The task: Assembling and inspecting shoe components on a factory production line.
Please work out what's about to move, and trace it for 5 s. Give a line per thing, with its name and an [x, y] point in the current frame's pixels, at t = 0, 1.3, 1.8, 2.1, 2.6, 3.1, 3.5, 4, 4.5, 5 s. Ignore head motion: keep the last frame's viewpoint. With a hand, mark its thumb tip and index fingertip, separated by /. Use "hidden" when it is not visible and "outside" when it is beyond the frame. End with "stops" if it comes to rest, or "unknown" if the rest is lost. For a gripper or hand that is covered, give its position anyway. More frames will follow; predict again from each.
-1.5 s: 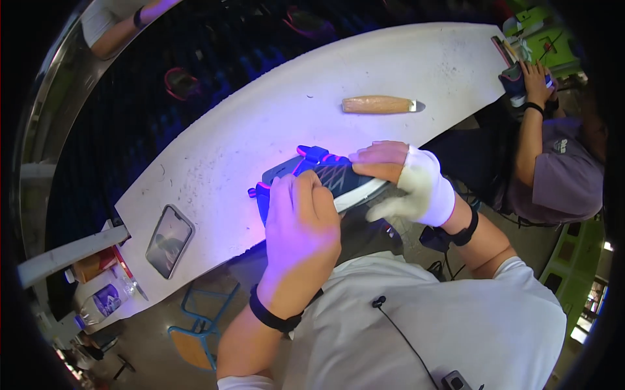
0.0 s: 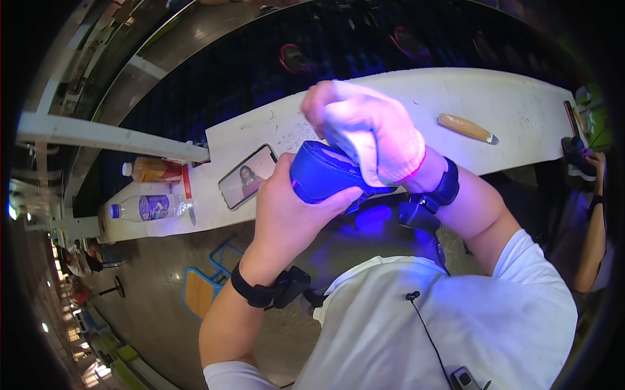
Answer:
blue sneaker with pink trim: [330, 175] [376, 225] [364, 213] [366, 207] [340, 234] [339, 215] [336, 227] [355, 202] [359, 209] [357, 241]
wooden-handled scraper tool: [467, 128] [467, 128] [467, 128] [457, 109] [382, 158] [394, 143] [390, 126] [460, 112] [442, 152] [415, 159]
left hand: [347, 190]/[321, 163] [391, 300]/[357, 205] [365, 261]/[340, 219] [365, 250]/[350, 205] [359, 240]/[342, 204] [351, 241]/[331, 206] [355, 241]/[339, 206] [347, 255]/[324, 203] [364, 258]/[343, 208] [372, 246]/[360, 210]
right hand: [336, 104]/[328, 119] [379, 262]/[376, 185] [448, 136]/[448, 122] [449, 114]/[448, 104] [380, 91]/[341, 116] [390, 101]/[374, 125] [350, 115]/[355, 124] [452, 111]/[453, 106] [480, 113]/[434, 98] [424, 130]/[383, 149]

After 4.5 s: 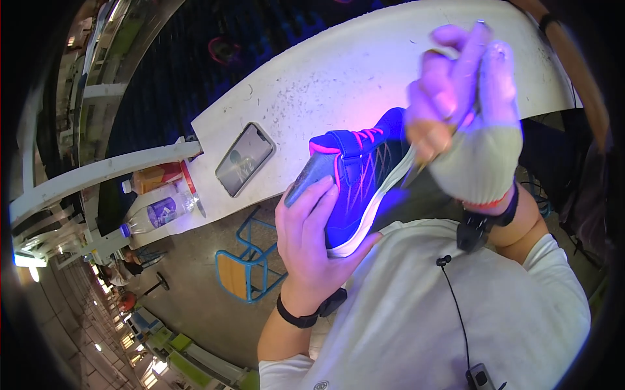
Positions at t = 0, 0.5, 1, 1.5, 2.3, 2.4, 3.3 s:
blue sneaker with pink trim: [359, 180] [358, 222] [344, 218] [346, 204] [351, 208] [357, 213] [346, 165]
wooden-handled scraper tool: [451, 107] [395, 133] [368, 123] [384, 116] [386, 76] [376, 78] [475, 54]
left hand: [374, 234]/[336, 185] [380, 222]/[355, 188] [372, 214]/[346, 187] [369, 216]/[343, 174] [375, 215]/[349, 177] [380, 216]/[352, 179] [342, 197]/[314, 171]
right hand: [499, 46]/[427, 29] [416, 79]/[358, 116] [400, 85]/[342, 107] [375, 42]/[352, 86] [343, 67]/[336, 92] [311, 77]/[321, 86] [397, 168]/[367, 112]

